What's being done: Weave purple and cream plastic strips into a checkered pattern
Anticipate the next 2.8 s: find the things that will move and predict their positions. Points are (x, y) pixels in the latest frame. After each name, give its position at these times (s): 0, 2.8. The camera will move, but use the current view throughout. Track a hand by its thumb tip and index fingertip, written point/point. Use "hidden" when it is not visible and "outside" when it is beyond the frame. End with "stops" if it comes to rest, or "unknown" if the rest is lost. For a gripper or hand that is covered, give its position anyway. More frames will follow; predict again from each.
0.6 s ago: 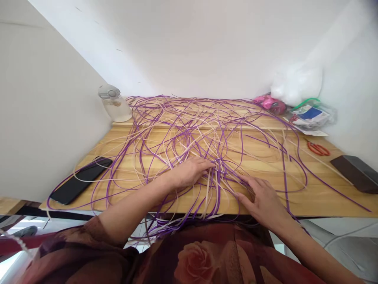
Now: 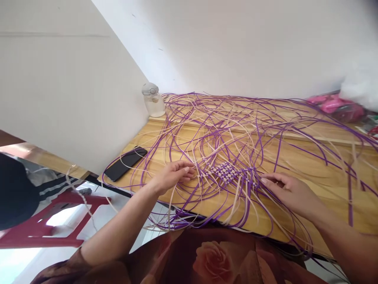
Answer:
purple and cream checkered weave with long loose ends: (226, 173) (229, 151)
left hand: (192, 168)/(194, 166) (233, 148)/(228, 138)
right hand: (261, 180)/(260, 180) (297, 172)/(304, 176)

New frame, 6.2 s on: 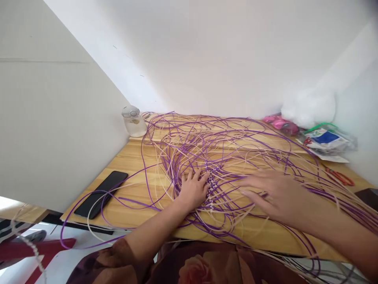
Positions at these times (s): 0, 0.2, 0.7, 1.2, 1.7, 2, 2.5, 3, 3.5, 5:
left hand: (210, 185)/(210, 173) (200, 180)/(198, 167) (201, 167)/(204, 164) (198, 161)/(198, 163) (201, 161)/(201, 164) (207, 161)/(203, 164) (213, 160)/(210, 164) (215, 165)/(212, 168) (217, 167)/(215, 165) (217, 168)/(216, 170)
right hand: (234, 187)/(226, 181) (211, 187)/(211, 170) (211, 193)/(212, 177) (214, 180)/(213, 169) (215, 177)/(212, 171) (218, 173)/(215, 167) (224, 164)/(214, 160) (219, 167)/(216, 170) (225, 155)/(221, 158) (221, 169)/(226, 172)

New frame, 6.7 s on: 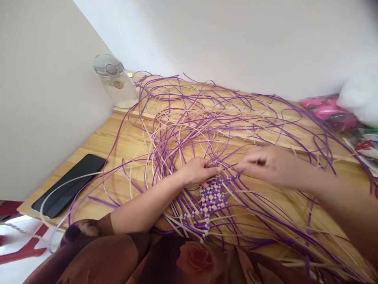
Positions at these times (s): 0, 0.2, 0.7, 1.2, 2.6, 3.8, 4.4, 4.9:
long cream plastic strip: hidden hidden hidden (226, 174) (227, 171) hidden hidden (227, 166)
left hand: (224, 173)/(212, 177) (222, 180)/(216, 180) (224, 180)/(222, 174) (226, 178)/(218, 165) (229, 179)/(220, 168) (224, 178)/(220, 176) (230, 175)/(218, 175) (226, 175)/(219, 174)
right hand: (237, 171)/(235, 176) (229, 185)/(221, 185) (228, 178)/(223, 178) (228, 175)/(225, 177) (224, 170)/(227, 176) unknown

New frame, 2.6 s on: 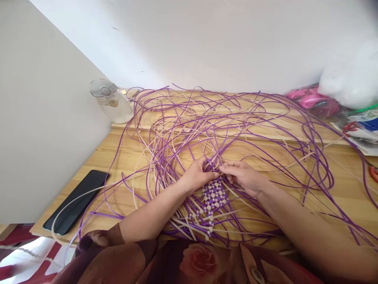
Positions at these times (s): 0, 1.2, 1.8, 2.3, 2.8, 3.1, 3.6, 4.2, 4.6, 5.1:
long cream plastic strip: (221, 168) hidden hidden (220, 164) (223, 179) (223, 168) (218, 180) (219, 173) (218, 168) (220, 168)
left hand: (223, 176)/(215, 166) (219, 176)/(216, 175) (224, 172)/(214, 174) (221, 172)/(215, 172) (222, 182)/(217, 179) (222, 179)/(216, 175) (223, 181)/(219, 177) (216, 181)/(214, 178) (219, 183)/(218, 178) (221, 184)/(218, 177)

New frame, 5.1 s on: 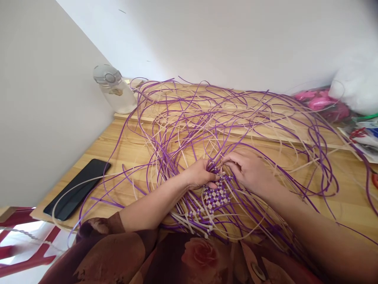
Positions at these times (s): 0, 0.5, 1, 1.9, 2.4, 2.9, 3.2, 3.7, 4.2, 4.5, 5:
purple and cream checkered weave with long loose ends: (216, 193) (215, 192) (212, 194) (211, 196) (204, 203) (210, 195) (211, 195) (210, 195) (211, 195) stops
long cream plastic strip: (223, 166) (226, 174) (225, 181) (223, 185) (218, 175) (254, 165) (240, 170) (237, 174) (235, 179) (234, 194) (225, 179)
left hand: (224, 181)/(221, 174) (223, 180)/(219, 167) (227, 177)/(219, 174) (222, 175)/(215, 177) (217, 177)/(211, 177) (221, 177)/(214, 177) (225, 176)/(219, 177) (222, 178)/(215, 175) (223, 179)/(217, 175) (226, 180)/(218, 175) (227, 181)/(220, 174)
right hand: (229, 163)/(223, 165) (230, 179)/(225, 174) (227, 182)/(224, 182) (225, 186)/(227, 193) (211, 200)/(200, 196) (225, 173)/(222, 176) (223, 175)/(226, 179) unknown

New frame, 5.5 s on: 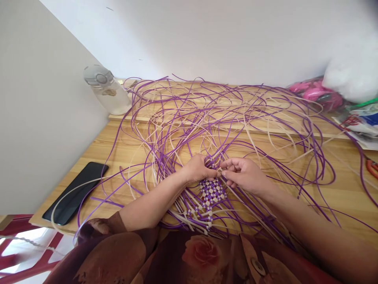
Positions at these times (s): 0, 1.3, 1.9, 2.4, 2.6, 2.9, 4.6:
long cream plastic strip: (221, 171) (220, 172) (214, 154) (218, 151) (210, 150) (216, 128) (207, 149)
right hand: (220, 173)/(219, 169) (221, 173)/(224, 174) (216, 158)/(215, 159) (216, 152)/(219, 157) (213, 155)/(214, 160) (222, 114)/(213, 130) (210, 148)/(207, 149)

